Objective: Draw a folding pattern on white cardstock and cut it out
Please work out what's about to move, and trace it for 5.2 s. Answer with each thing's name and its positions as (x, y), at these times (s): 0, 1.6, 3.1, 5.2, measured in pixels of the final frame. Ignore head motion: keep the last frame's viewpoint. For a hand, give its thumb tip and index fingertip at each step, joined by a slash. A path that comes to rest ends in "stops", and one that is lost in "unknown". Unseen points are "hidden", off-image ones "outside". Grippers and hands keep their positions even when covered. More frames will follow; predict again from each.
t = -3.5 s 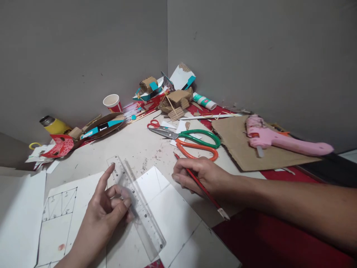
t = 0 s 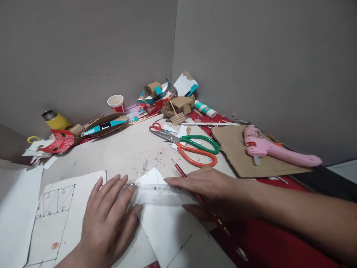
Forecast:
clear plastic ruler: (166, 196) (170, 181) (162, 195) (168, 202)
red pencil: (205, 206) (203, 194) hidden (191, 196)
white cardstock with pencil lines: (176, 227) (180, 227) (172, 224) (179, 216)
left hand: (128, 208)/(134, 189) outside/(173, 230) (144, 216)/(147, 201) (146, 216)/(147, 196)

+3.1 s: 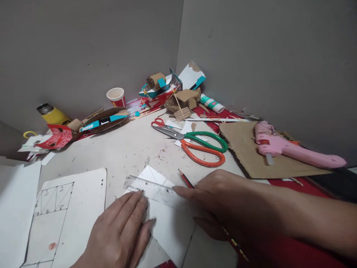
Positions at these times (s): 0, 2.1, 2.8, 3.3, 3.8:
clear plastic ruler: (165, 196) (171, 202) (170, 203) (170, 203) (170, 200)
white cardstock with pencil lines: (176, 227) (184, 222) stops
left hand: (146, 218)/(148, 202) (147, 217)/(148, 196) (142, 216)/(147, 191) (150, 224)/(147, 190) (154, 242)/(148, 192)

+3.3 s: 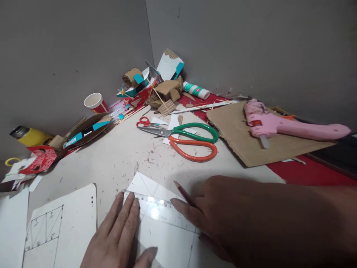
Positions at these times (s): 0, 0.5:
left hand: (147, 239)/(138, 202) (154, 259)/(139, 205)
right hand: (211, 226)/(172, 207) outside

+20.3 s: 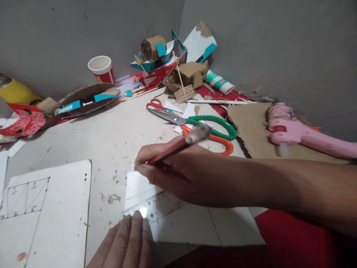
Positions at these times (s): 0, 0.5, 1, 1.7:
clear plastic ruler: hidden hidden (155, 210) (159, 192)
red pencil: (176, 148) (186, 167) (193, 189) (210, 208)
right hand: (144, 169)/(150, 182) (135, 172)/(132, 179) (153, 189)/(147, 183) (205, 203)/(191, 204)

